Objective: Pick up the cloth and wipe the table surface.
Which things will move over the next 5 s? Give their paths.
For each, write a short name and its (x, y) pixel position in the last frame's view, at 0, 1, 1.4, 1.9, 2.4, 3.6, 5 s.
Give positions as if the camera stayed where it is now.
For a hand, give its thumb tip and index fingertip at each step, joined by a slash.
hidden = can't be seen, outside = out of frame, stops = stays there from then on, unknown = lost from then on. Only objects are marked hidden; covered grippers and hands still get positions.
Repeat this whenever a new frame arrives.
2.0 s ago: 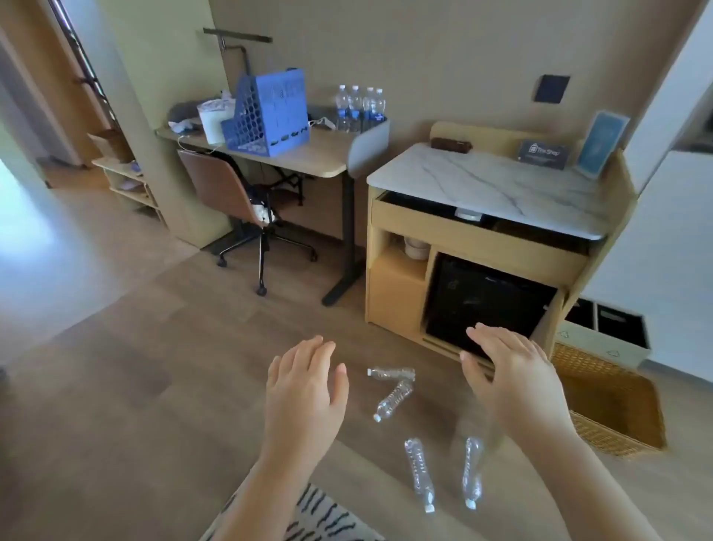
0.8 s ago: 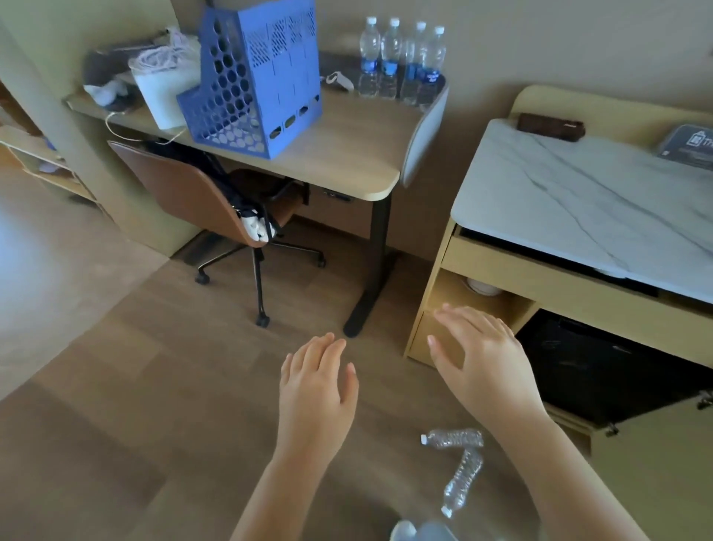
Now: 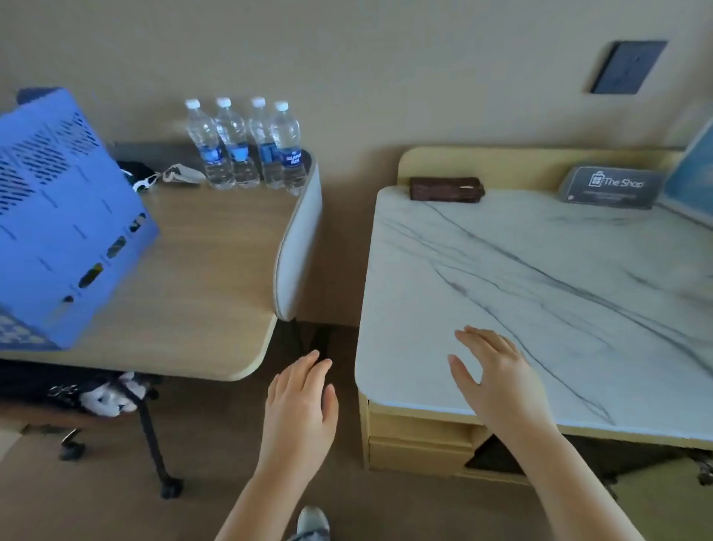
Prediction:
folded brown cloth: (446, 190) (446, 190) (446, 190) (447, 189) (450, 209) (451, 245) (438, 263)
left hand: (327, 397)/(326, 369) (396, 238)/(394, 228) (399, 243)/(394, 230) (400, 238)/(395, 229) (398, 241)/(394, 230) (397, 242)/(394, 229) (386, 265)/(382, 247)
right hand: (454, 359)/(457, 336) (435, 210)/(441, 197) (425, 204)/(427, 181) (431, 198)/(429, 183) (435, 217)/(433, 201) (429, 227)/(433, 213) (419, 252)/(416, 229)

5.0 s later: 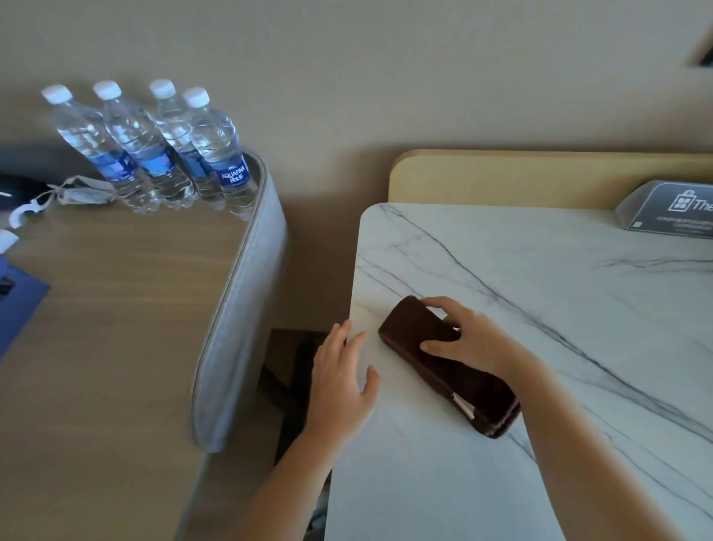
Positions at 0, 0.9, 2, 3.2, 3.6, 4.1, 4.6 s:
folded brown cloth: (450, 365) outside hidden outside outside outside outside
left hand: (370, 364)/(364, 331) (341, 523)/(348, 459) outside outside outside outside outside/(512, 537)
right hand: (420, 344)/(416, 302) outside/(458, 519) unknown

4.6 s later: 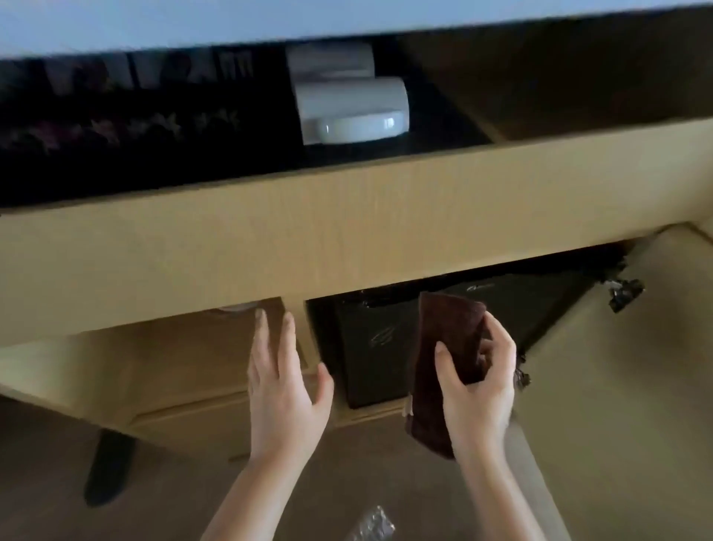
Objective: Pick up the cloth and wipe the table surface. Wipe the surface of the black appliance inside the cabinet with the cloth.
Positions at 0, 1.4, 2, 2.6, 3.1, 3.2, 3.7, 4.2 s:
folded brown cloth: (448, 374) (434, 345) (428, 354) (416, 357) (365, 374) (367, 376) (360, 378) (358, 380)
left hand: (321, 369)/(291, 318) (344, 344)/(303, 329) (339, 344)/(303, 332) (337, 349)/(305, 327) (329, 352)/(299, 331) (322, 349)/(296, 325) (320, 350)/(298, 329) (317, 352)/(299, 331)
right hand: (436, 348)/(477, 313) (425, 338)/(449, 317) (415, 345)/(444, 321) (401, 343)/(434, 323) (349, 365)/(367, 342) (355, 364)/(370, 343) (346, 362)/(368, 342) (346, 365)/(361, 346)

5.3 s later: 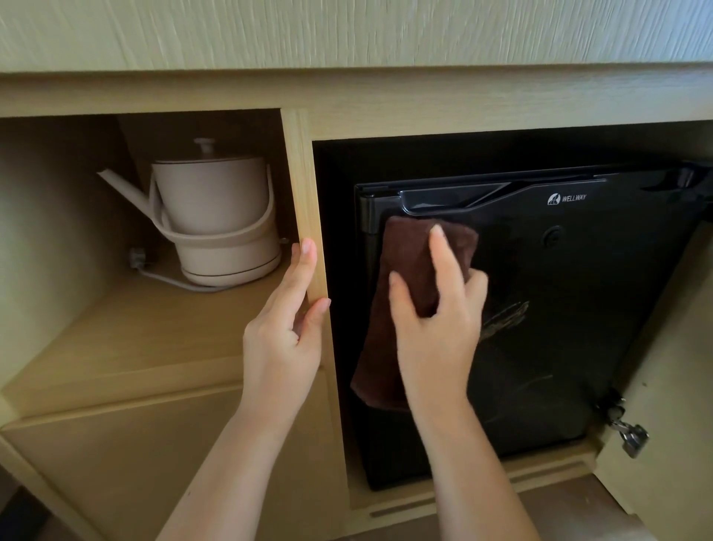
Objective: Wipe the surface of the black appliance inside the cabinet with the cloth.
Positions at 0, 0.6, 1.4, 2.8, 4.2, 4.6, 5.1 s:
folded brown cloth: (407, 312) (391, 334) (484, 290) (619, 324) (478, 357) (634, 314) (653, 276)
left hand: (329, 305)/(312, 242) (328, 306)/(319, 242) (471, 211)/(447, 175) (508, 220)/(509, 171) (424, 240)/(433, 199) (546, 219)/(571, 171) (608, 225)/(590, 174)
right hand: (394, 279)/(438, 227) (372, 307)/(407, 253) (461, 254)/(504, 203) (627, 273)/(664, 249) (449, 320)/(462, 270) (636, 263)/(680, 232) (658, 228)/(712, 198)

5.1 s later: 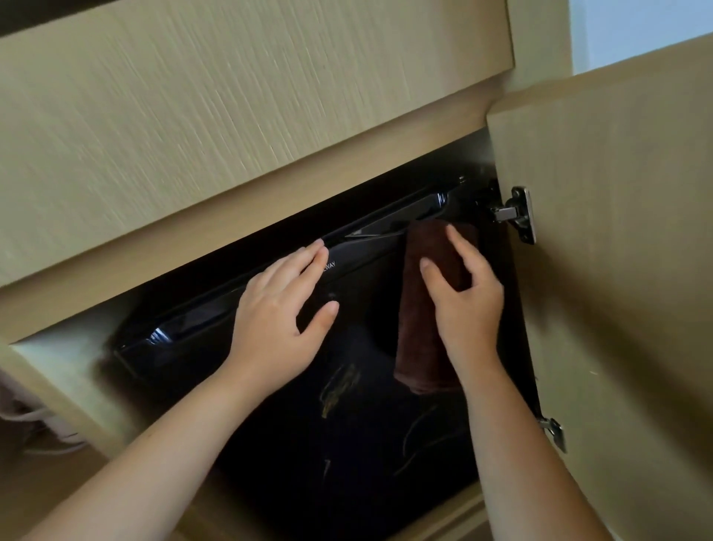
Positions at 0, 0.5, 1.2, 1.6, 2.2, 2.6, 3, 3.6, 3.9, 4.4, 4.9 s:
folded brown cloth: (432, 307) (454, 304) (430, 316) (420, 358) (396, 365) (312, 453) (389, 390) (346, 415) (281, 486) (255, 484) (352, 433)
left hand: (337, 296)/(325, 245) (340, 297)/(328, 243) (341, 301)/(331, 243) (325, 312)/(317, 250) (205, 401)/(129, 344) (226, 454)/(149, 414) (224, 466)/(159, 422) (209, 488)/(163, 434) (203, 497)/(161, 436) (187, 510)/(159, 442) (230, 483)/(159, 432)
right hand: (421, 261)/(448, 222) (459, 255)/(491, 225) (421, 274)/(452, 236) (400, 323)/(424, 281) (374, 331)/(395, 289) (293, 451)/(282, 409) (374, 354)/(398, 317) (329, 382)/(348, 344) (270, 473)/(260, 436) (245, 472)/(229, 438) (338, 398)/(354, 357)

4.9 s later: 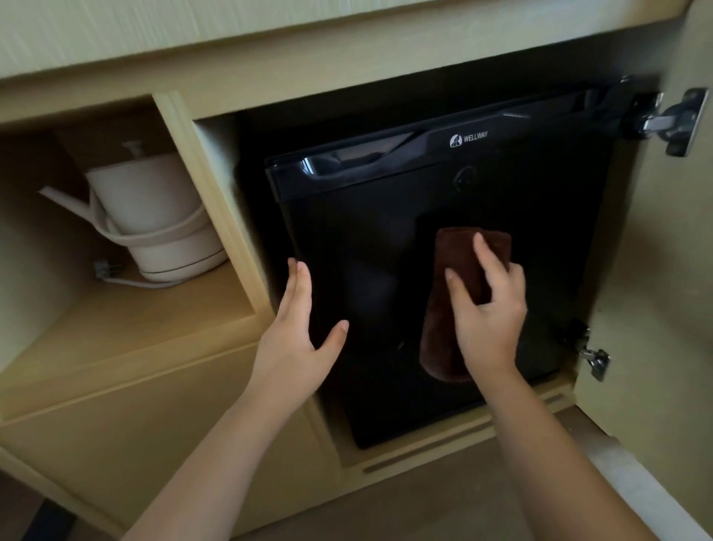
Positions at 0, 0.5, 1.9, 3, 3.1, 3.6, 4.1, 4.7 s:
folded brown cloth: (461, 303) (491, 310) (407, 395) (347, 373) (346, 402) (360, 390) (430, 377) (429, 396)
left hand: (348, 321)/(297, 257) (358, 322)/(302, 259) (318, 363)/(313, 296) (297, 371)/(286, 300) (293, 378)/(283, 305) (285, 383)/(279, 311) (314, 382)/(298, 314) (336, 361)/(308, 294)
right hand: (451, 271)/(480, 233) (475, 284)/(499, 249) (394, 384)/(397, 354) (332, 355)/(334, 324) (334, 396)/(331, 366) (350, 373)/(358, 342) (419, 352)/(432, 322) (419, 371)/(430, 341)

